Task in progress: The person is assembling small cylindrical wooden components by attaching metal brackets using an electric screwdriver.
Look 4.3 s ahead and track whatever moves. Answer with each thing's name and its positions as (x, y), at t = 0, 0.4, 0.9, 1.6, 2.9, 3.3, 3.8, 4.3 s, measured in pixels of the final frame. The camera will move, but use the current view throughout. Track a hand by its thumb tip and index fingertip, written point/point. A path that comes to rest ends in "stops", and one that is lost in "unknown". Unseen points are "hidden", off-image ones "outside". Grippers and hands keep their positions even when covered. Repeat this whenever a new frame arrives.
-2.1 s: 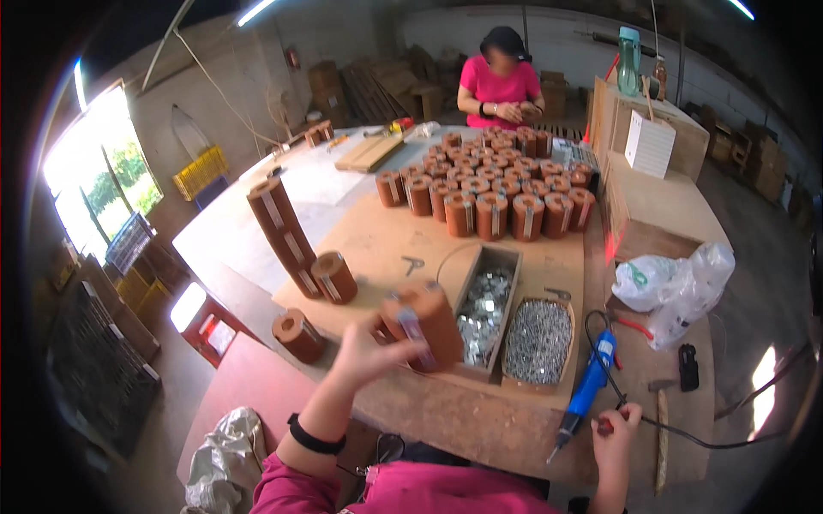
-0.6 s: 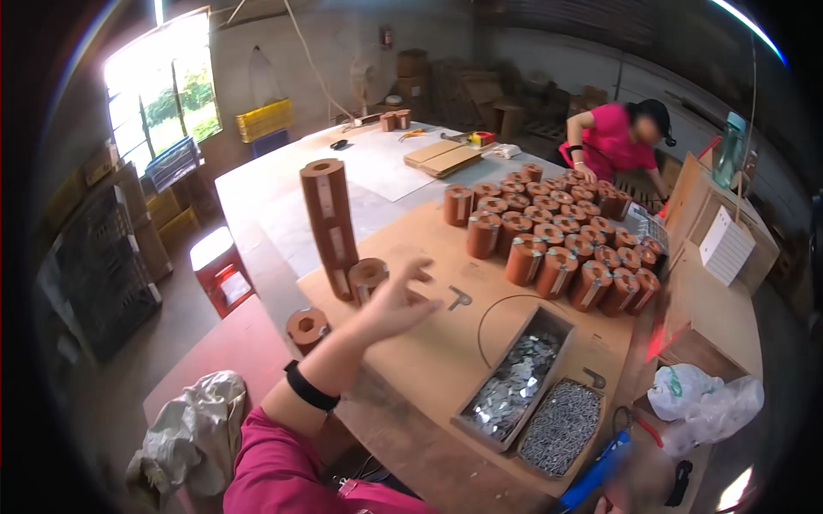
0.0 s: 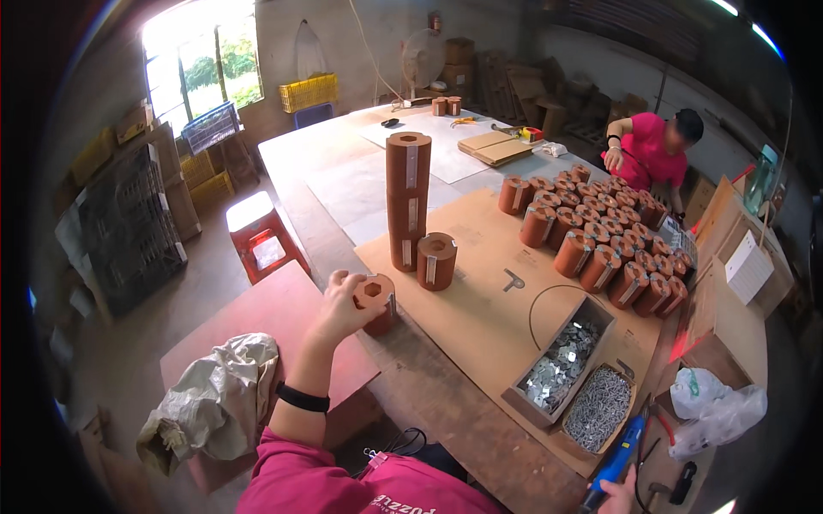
brown wooden cylinder: (436, 261) (436, 261) (436, 261) (436, 261) (434, 263) (497, 359) (544, 475) (536, 475)
blue electric screwdriver: (617, 463) (612, 487) stops
left hand: (376, 305)/(360, 273) (414, 295)/(397, 268) (447, 273)/(437, 251) (391, 297)/(370, 264) (427, 276)/(431, 253) (474, 386)/(479, 351) (522, 501)/(546, 468) (518, 498)/(538, 447)
right hand: (601, 482)/(630, 456) (606, 496)/(600, 483) stops

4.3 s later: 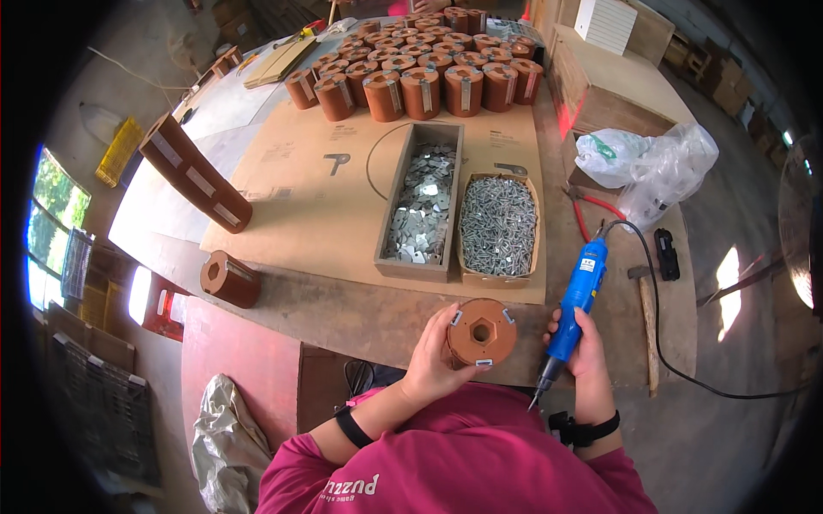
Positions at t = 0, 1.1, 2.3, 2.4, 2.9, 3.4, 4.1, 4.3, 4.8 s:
blue electric screwdriver: (576, 303) (572, 304) (673, 379) (670, 380) (660, 372) (647, 329) (627, 321) (624, 321) (644, 324)
small silver screw: hidden hidden hidden hidden hidden hidden (487, 363) (483, 363) (506, 349)
left hand: (486, 366)/(458, 305) (487, 243)/(480, 235) (490, 390)/(481, 376) (485, 388)/(476, 375) (499, 384)/(493, 372) (499, 378)/(492, 365) (496, 372)/(501, 356) (493, 371)/(498, 355) (502, 361)/(492, 352)
right hand: (579, 309)/(567, 305) (572, 309)/(567, 300) (644, 399)/(707, 295) (635, 403)/(700, 293) (653, 399)/(689, 277) (661, 329)/(667, 264) (647, 307)/(641, 276) (649, 307)/(641, 275) (663, 317)/(659, 269)

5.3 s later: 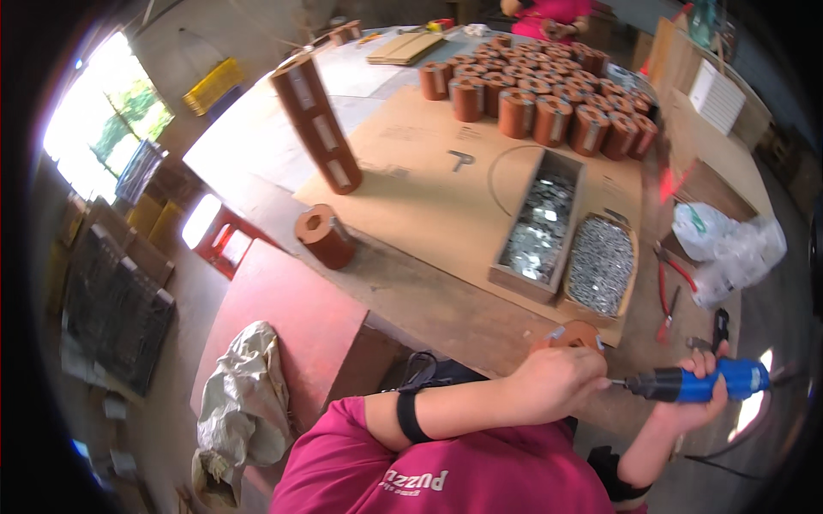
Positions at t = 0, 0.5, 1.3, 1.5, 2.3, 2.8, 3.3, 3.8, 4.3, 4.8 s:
blue electric screwdriver: (701, 382) (700, 381) (709, 391) (701, 385) (712, 392) (714, 394) (717, 397) (715, 400) (711, 400) (705, 403)
small silver screw: (596, 370) (607, 365) (620, 376) (602, 373) (584, 379) (586, 372) (589, 371) (591, 361) (591, 360) hidden
left hand: (604, 387)/(596, 380) (538, 300)/(545, 270) (522, 250)/(519, 243) (549, 301)/(551, 293) (563, 368)/(572, 361) (556, 384)/(571, 359) (555, 387)/(567, 362) stops
right hand: (719, 382)/(725, 339) (726, 374)/(725, 347) (730, 384)/(732, 352) (731, 380)/(731, 347) (730, 390)/(741, 345) (717, 392)/(741, 340) (706, 396)/(739, 340) (694, 397)/(738, 332) (665, 394)/(728, 333) (635, 392)/(701, 339)

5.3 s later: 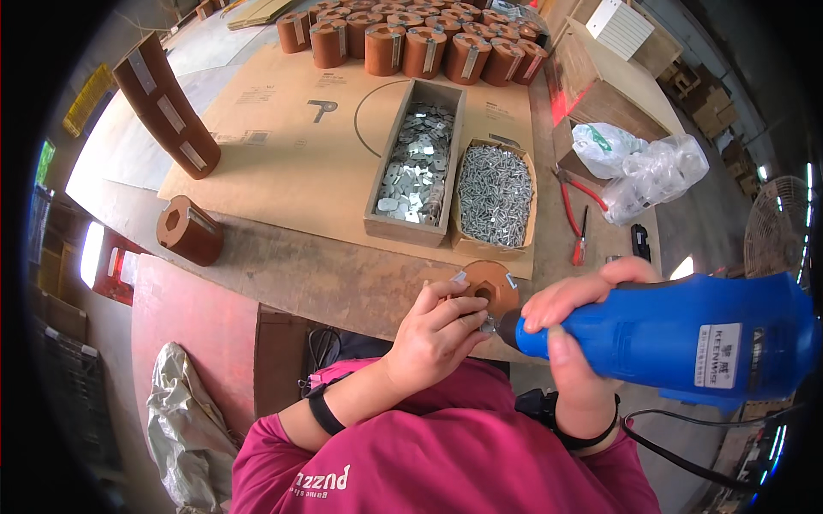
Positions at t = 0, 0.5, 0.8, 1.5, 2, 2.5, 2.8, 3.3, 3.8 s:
blue electric screwdriver: (669, 334) (676, 350) (677, 348) (666, 333) (668, 263) (660, 255) (659, 258) (641, 238) (614, 289)
right hand: (537, 333)/(592, 280) (586, 340)/(657, 264) (567, 338)/(638, 262) (537, 317)/(596, 260) (548, 285)/(601, 232) (556, 279)/(603, 227) (557, 283)/(602, 228) (573, 264)/(608, 212) (611, 280)/(611, 260)

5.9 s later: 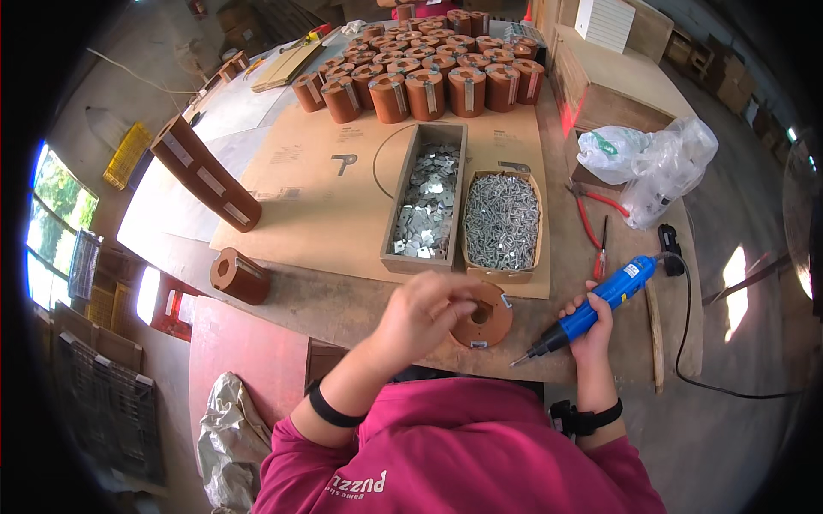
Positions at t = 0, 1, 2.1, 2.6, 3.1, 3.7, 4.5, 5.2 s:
blue electric screwdriver: (593, 307) hidden (595, 308) (594, 309) (593, 309) (590, 303) (672, 305) (692, 354)
left hand: (469, 300)/(466, 289) (470, 349)/(478, 343) (485, 347)/(495, 325) (477, 352)/(478, 329) (473, 353)/(477, 329) (495, 241)/(494, 223) (495, 229)/(492, 226) (485, 346)/(489, 336)

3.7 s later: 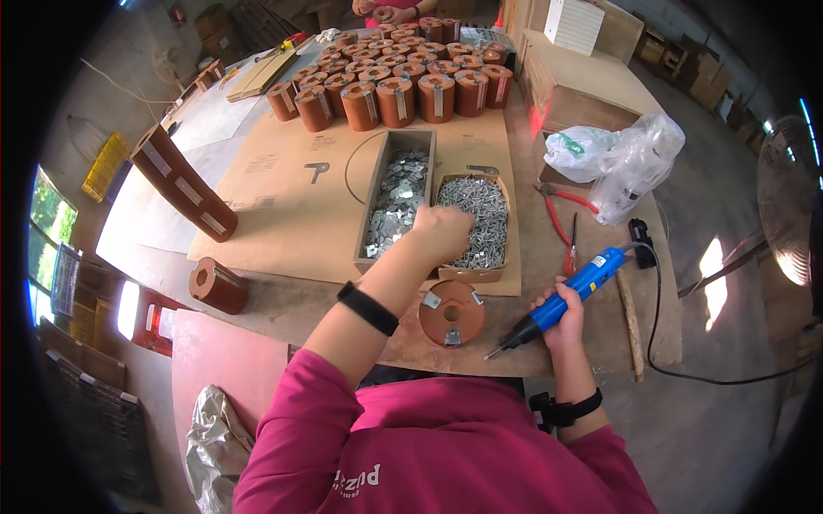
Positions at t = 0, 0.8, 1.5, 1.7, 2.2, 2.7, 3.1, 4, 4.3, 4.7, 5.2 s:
brown wooden cylinder: (451, 314) (451, 314) (459, 306) (459, 308) (459, 307) (458, 309) (461, 307) (468, 303) (467, 305) (468, 304) (464, 309)
blue electric screwdriver: (564, 298) (642, 291) (662, 333) (646, 335) (637, 341) (626, 317) (614, 294) (565, 228) (562, 227) (566, 232) (630, 271)
small metal bracket: (431, 301) (431, 301) (435, 296) (437, 297) (436, 295) hidden hidden (449, 296) stops
left hand: (468, 241)/(467, 224) (468, 230)/(465, 226) (462, 341)/(464, 330) (459, 333)/(455, 329) (462, 340)/(461, 331) (447, 340)/(463, 323) (438, 343)/(463, 323) (476, 345)/(461, 314) (475, 347)/(460, 318) (476, 347)/(460, 318) (464, 348)/(460, 320)
right hand: (560, 286)/(561, 278) (623, 286)/(633, 235) (661, 337)/(690, 247) (629, 340)/(665, 249) (560, 342)/(622, 257) (527, 319)/(591, 237) (499, 303)/(557, 235) (470, 274)/(507, 216) (470, 274)/(506, 216) (465, 277)/(501, 216) (599, 275)/(615, 223)

